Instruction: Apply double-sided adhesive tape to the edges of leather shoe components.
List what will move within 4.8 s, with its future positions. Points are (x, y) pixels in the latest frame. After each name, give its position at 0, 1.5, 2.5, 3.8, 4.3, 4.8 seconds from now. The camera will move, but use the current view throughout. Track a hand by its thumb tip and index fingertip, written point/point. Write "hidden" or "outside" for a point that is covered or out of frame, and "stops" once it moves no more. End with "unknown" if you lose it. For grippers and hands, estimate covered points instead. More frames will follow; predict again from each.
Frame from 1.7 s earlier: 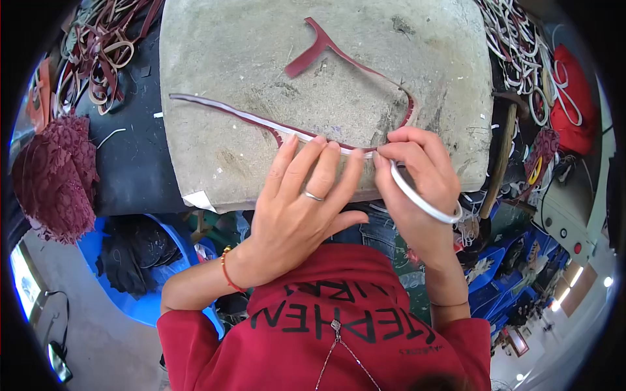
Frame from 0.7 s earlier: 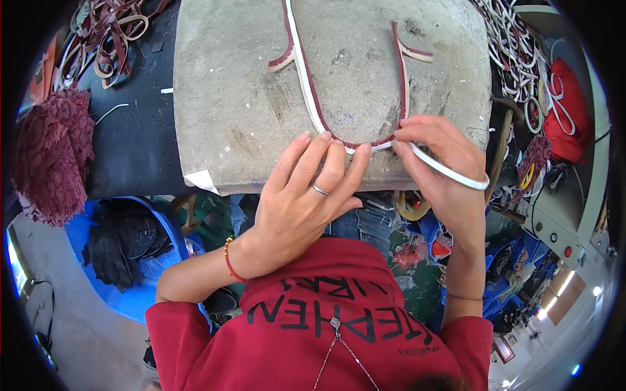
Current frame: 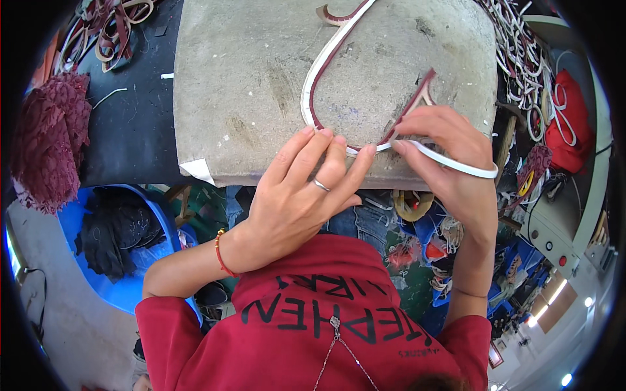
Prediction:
white double-sided tape roll: (453, 163) (494, 105) (527, 212) (514, 214) (435, 60) (441, 79)
maroon branched leather strap: (309, 103) (323, 94) (331, 93) (339, 85) (341, 109) (342, 117)
left hand: (351, 200)/(369, 158) (384, 194)/(411, 135) (425, 147)/(440, 123) (407, 117)/(446, 106) (334, 75)/(342, 30) (352, 101)/(348, 33)
right hand: (403, 144)/(409, 132) (451, 113)/(445, 87) (518, 151)/(521, 134) (501, 164)/(500, 157) (369, 17)/outside (383, 37)/(387, 12)

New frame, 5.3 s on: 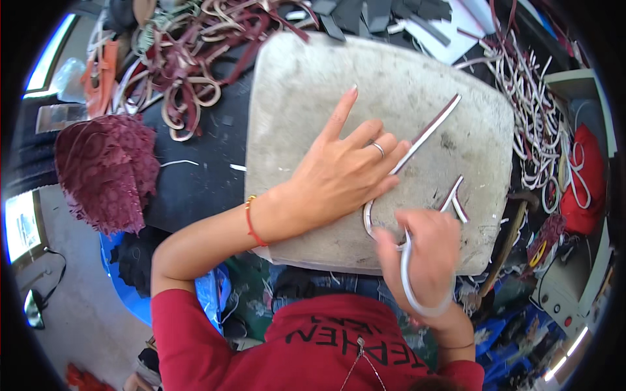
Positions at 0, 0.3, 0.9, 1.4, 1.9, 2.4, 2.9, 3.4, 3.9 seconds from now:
white double-sided tape roll: (413, 288) (398, 270) (604, 171) (465, 188) (397, 217) (437, 238) (483, 139) (481, 245) (437, 251)
maroon branched leather strap: (369, 220) (380, 199) hidden hidden hidden hidden hidden hidden hidden
maroon branched leather strap: hidden hidden hidden (376, 123) (373, 120) (427, 136) (425, 97) (428, 233) (442, 219)
left hand: (390, 181)/(402, 144) (343, 99)/(350, 79) outside (367, 143)/(357, 123) (349, 68)/(365, 49) (382, 111)/(419, 91) (418, 201)/(422, 165) (393, 225)/(363, 220) (311, 187)/(287, 183)
right hand: (379, 233)/(397, 222) (383, 218)/(390, 206) unknown

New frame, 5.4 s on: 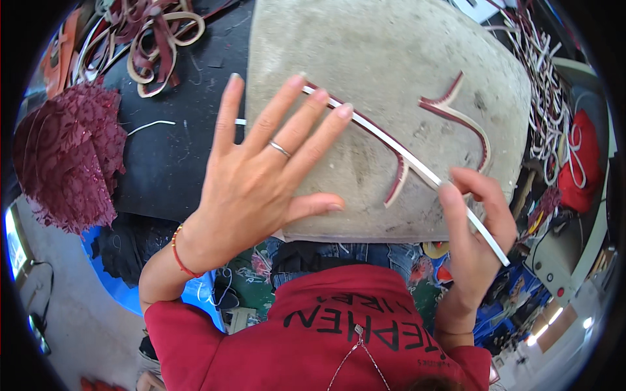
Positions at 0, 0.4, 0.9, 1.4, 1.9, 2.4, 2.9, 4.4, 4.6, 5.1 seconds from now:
white double-sided tape roll: (485, 233) (442, 230) (478, 238) (446, 257) (480, 224) (452, 248) (450, 237) (532, 234) (510, 264) (481, 252)
maroon branched leather strap: (438, 183) (413, 165) (431, 189) (403, 194) (379, 175) (351, 157) (340, 137) (319, 158) (356, 167) (339, 162)
left hand: (343, 209)/(338, 116) (377, 216)/(390, 134) (403, 246)/(435, 189) (386, 231)/(412, 181) (399, 245)/(418, 201) (384, 245)/(400, 198) (367, 238)/(384, 194) (439, 230)/(458, 189) (455, 212)/(474, 187) (435, 236)/(461, 197)
right hand: (445, 185)/(460, 168) (417, 176)/(423, 172) (450, 203)/(458, 195) (428, 209)/(435, 202) (442, 203)/(450, 191) (420, 214)/(434, 201) (413, 204)/(417, 201) (530, 187)/(529, 183) (512, 208)/(516, 189) (471, 205)/(482, 195)

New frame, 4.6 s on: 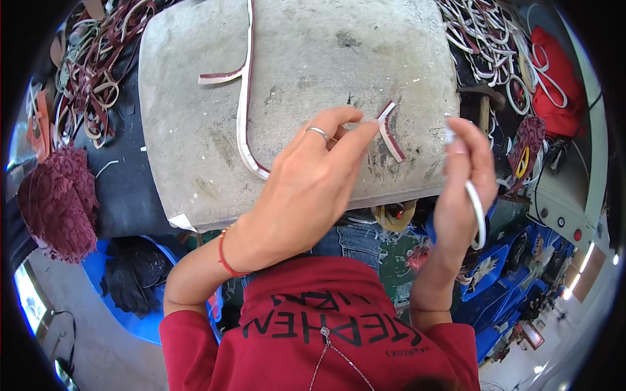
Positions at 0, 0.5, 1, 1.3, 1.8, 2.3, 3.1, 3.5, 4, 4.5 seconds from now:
white double-sided tape roll: (477, 212) (433, 207) (416, 237) (468, 221) (327, 100) (331, 107) (389, 143) (364, 142) (548, 42) (380, 196)
maroon branched leather strap: (245, 154) (239, 156) (247, 176) (260, 170) (282, 181) (287, 186) (304, 134) (294, 111) outside hidden
maroon branched leather strap: hidden hidden hidden hidden hidden hidden hidden hidden (237, 147) (290, 172)
left hand: (363, 166)/(374, 129) (364, 202)/(381, 149) (363, 218)/(400, 158) (387, 205)/(400, 142) (228, 144)/(222, 110) (272, 176)/(248, 104) (141, 54)/(141, 41) (103, 16)/(105, 17) (311, 140)/(325, 91) (257, 174)/(237, 125)
right hand: (453, 140)/(452, 116) (401, 155)/(412, 140) (397, 185)/(406, 178) (450, 192)/(446, 181) (253, 87)/(237, 60) (272, 94)/(273, 77) (365, 89)/(361, 75) (312, 136)/(307, 98) unknown

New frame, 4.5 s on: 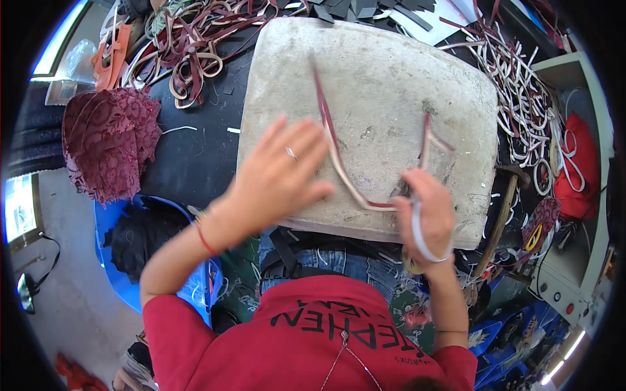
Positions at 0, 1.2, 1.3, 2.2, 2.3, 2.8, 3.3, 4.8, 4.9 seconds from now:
white double-sided tape roll: (421, 235) (406, 212) (457, 206) (473, 207) (468, 212) (446, 228) (449, 227) (438, 231) (427, 240)
maroon branched leather strap: (357, 195) (404, 181) (411, 181) (425, 190) (421, 191) (395, 192) (396, 189) (327, 164) (323, 157)
left hand: (328, 189)/(328, 143) (334, 233)/(316, 181) (339, 233)/(322, 174) (377, 248)/(376, 186) (385, 248)/(384, 187) (373, 250)/(382, 195) (367, 246)/(391, 200) (356, 248)/(372, 207) (356, 249)/(370, 206)
right hand: (392, 199)/(408, 175) (366, 177)/(372, 139) (410, 188)/(421, 166) (432, 199)/(435, 186) (427, 199)/(430, 193) (410, 204)/(415, 190) (418, 188)/(418, 189) (401, 205)/(400, 196) (393, 211)/(392, 201)

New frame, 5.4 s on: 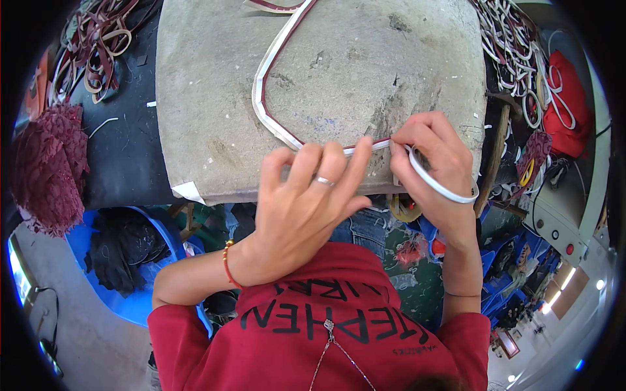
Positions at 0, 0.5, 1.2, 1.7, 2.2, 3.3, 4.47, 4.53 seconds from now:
white double-sided tape roll: (438, 184) (453, 186) (464, 193) (459, 211) (468, 285) (400, 79) (568, 76) (572, 77)
maroon branched leather strap: (261, 106) (249, 110) (281, 140) (277, 142) (276, 150) (300, 158) hidden hidden
left hand: (358, 203)/(369, 145) (367, 210)/(396, 147) (382, 157)/(406, 136) (393, 206)/(419, 138) (397, 197)/(424, 138) (316, 159)/(286, 82) unknown
right hand: (397, 145)/(399, 131) (421, 140)/(428, 135) (432, 139)/(452, 100) (432, 159)/(445, 147) (434, 209)/(445, 206) (326, 62)/(326, 39) unknown

